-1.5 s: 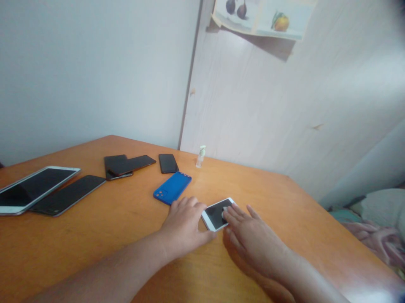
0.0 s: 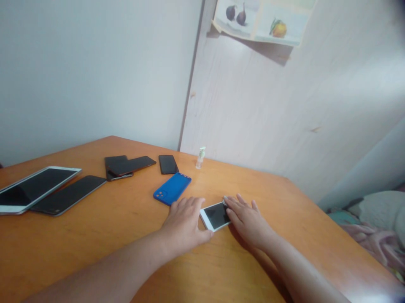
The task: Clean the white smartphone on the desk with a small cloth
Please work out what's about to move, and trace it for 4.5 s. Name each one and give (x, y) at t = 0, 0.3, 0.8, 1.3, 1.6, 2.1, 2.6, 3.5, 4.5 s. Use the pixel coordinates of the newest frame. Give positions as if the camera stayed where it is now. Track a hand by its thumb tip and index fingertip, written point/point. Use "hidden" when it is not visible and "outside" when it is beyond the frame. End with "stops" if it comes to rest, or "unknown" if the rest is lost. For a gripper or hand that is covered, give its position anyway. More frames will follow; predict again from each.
small grey cloth: (225, 202) (203, 210) (202, 214) (202, 216) (202, 218) (203, 216) (202, 211) (209, 207) (229, 203)
left hand: (209, 231)/(205, 206) (207, 229)/(205, 202) (209, 230)/(204, 199) (205, 230)/(204, 197) (209, 232)/(204, 197) (210, 232)/(204, 198) (209, 230)/(204, 198) (211, 231)/(207, 213) (210, 232)/(208, 214)
right hand: (229, 213)/(223, 202) (212, 226)/(202, 209) (211, 229)/(199, 217) (209, 231)/(197, 220) (211, 236)/(199, 227) (210, 233)/(199, 216) (210, 229)/(199, 213) (215, 223)/(210, 209) (233, 217)/(228, 202)

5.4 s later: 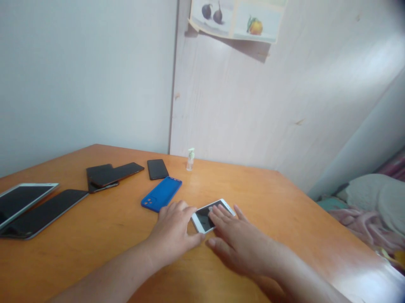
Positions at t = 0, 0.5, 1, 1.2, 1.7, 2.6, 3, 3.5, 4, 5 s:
small grey cloth: (211, 211) (200, 220) (207, 207) (213, 201) (196, 210) (209, 211) (221, 208) (217, 214) (223, 213) (213, 222)
left hand: (202, 235)/(199, 218) (204, 236)/(198, 220) (204, 235)/(198, 218) (203, 235)/(198, 218) (201, 234)/(197, 205) (206, 237)/(198, 218) stops
right hand: (212, 239)/(209, 214) (205, 248)/(199, 220) (211, 224)/(205, 209) (213, 218)/(212, 203) (202, 230)/(195, 212) (212, 234)/(207, 216) (221, 231)/(217, 213) (221, 238)/(216, 218) (227, 232)/(220, 221) (217, 249)/(212, 233)

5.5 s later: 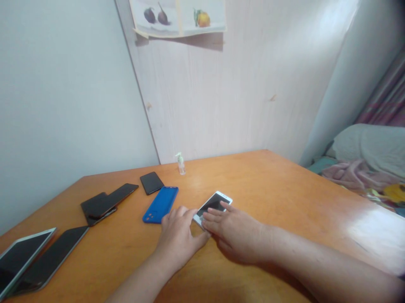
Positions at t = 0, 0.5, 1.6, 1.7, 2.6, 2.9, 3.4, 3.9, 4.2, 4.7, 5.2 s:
white smartphone: (213, 210) (210, 211) (207, 213) (208, 213) (201, 214) (201, 214) (201, 214) (201, 214) (201, 214) (201, 214) (209, 215)
small grey cloth: (204, 221) (218, 202) (212, 209) (209, 212) (207, 225) (207, 220) (204, 218) (204, 222) (203, 222) (213, 204) (226, 192)
left hand: (206, 232)/(201, 216) (209, 231)/(201, 216) (209, 232)/(201, 216) (209, 232)/(201, 216) (200, 224)/(205, 224) (202, 227)/(208, 217) (199, 224)/(199, 210) (205, 223)/(204, 212) (206, 224)/(199, 207) (201, 223)/(197, 203) (206, 232)/(196, 207)
right hand: (218, 237)/(204, 227) (216, 216)/(215, 209) (221, 210)/(218, 219) (216, 213)/(211, 220) (203, 216)/(211, 219) (203, 217)/(206, 221) (204, 218)/(206, 219) (202, 219)/(205, 220) (204, 226)/(209, 229) (212, 203)/(215, 203) (225, 190)/(228, 189)

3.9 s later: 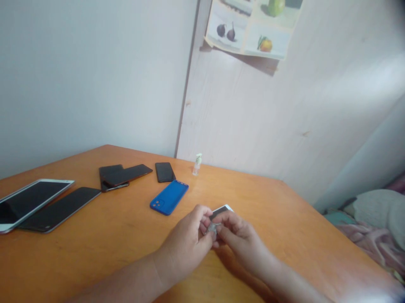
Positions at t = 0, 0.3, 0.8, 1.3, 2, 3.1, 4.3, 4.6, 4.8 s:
white smartphone: (219, 219) (219, 219) (219, 219) (223, 224) (223, 235) (212, 231) (208, 233) (213, 234) (213, 233)
small grey cloth: (213, 230) (211, 230) (225, 215) (237, 208) (237, 208) (201, 232) (200, 228) (207, 233) (207, 220)
left hand: (213, 231)/(214, 220) (212, 232)/(210, 212) (206, 229)/(208, 208) (208, 240)/(203, 211) (194, 236)/(199, 211) (198, 239)/(202, 209) (198, 239)/(202, 207) (198, 240)/(203, 209) (198, 239)/(203, 211)
right hand: (215, 225)/(215, 228) (214, 234)/(216, 239) (226, 213)/(226, 215) (237, 205)/(240, 205) (237, 206)/(238, 203) (207, 236)/(203, 238) (204, 240)/(196, 225) (208, 251)/(201, 241) (208, 239)/(205, 222)

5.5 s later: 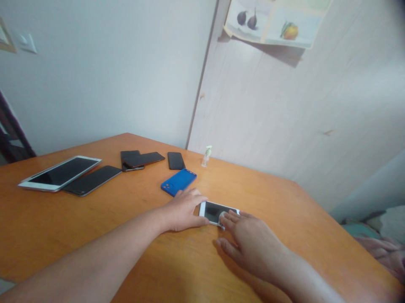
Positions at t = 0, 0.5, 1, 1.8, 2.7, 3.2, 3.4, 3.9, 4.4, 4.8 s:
small grey cloth: (222, 218) (223, 210) (229, 210) (236, 217) (238, 215) (220, 206) (224, 205) (203, 207) (219, 206) (227, 206)
left hand: (210, 223)/(210, 203) (209, 223)/(210, 205) (208, 221)/(209, 204) (209, 222)/(209, 205) (209, 222)/(209, 205) (210, 224)/(209, 200) (205, 225)/(209, 198) (204, 223)/(206, 189) (202, 223)/(208, 203) (202, 223)/(207, 207)
right hand: (218, 236)/(220, 228) (219, 231)/(225, 221) (221, 232)/(230, 222) (231, 233)/(239, 231) (236, 229)/(242, 230) (215, 219)/(218, 217) (221, 214)/(224, 217) (206, 219)/(200, 207) (218, 222)/(214, 211) (227, 219)/(228, 222)

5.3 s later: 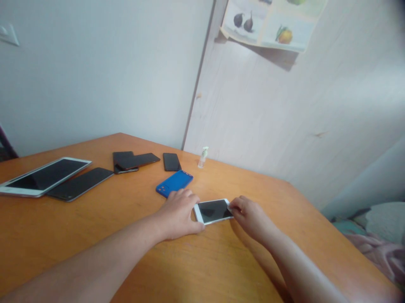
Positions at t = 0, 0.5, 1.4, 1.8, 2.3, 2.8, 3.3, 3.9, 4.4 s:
small grey cloth: (230, 208) (234, 211) (217, 224) (211, 230) (214, 226) (222, 213) (224, 206) (207, 213) (206, 211)
left hand: (204, 227)/(199, 208) (205, 229)/(199, 209) (209, 234)/(199, 211) (211, 235)/(199, 213) (209, 234)/(198, 213) (209, 234)/(199, 214) (210, 232)/(200, 212) stops
right hand: (235, 211)/(230, 212) (235, 212)/(234, 216) (224, 221)/(221, 227) (219, 224)/(216, 231) (218, 224)/(215, 230) (225, 215)/(222, 219) (226, 213)/(222, 217) (209, 228)/(204, 219) (209, 227)/(202, 217)

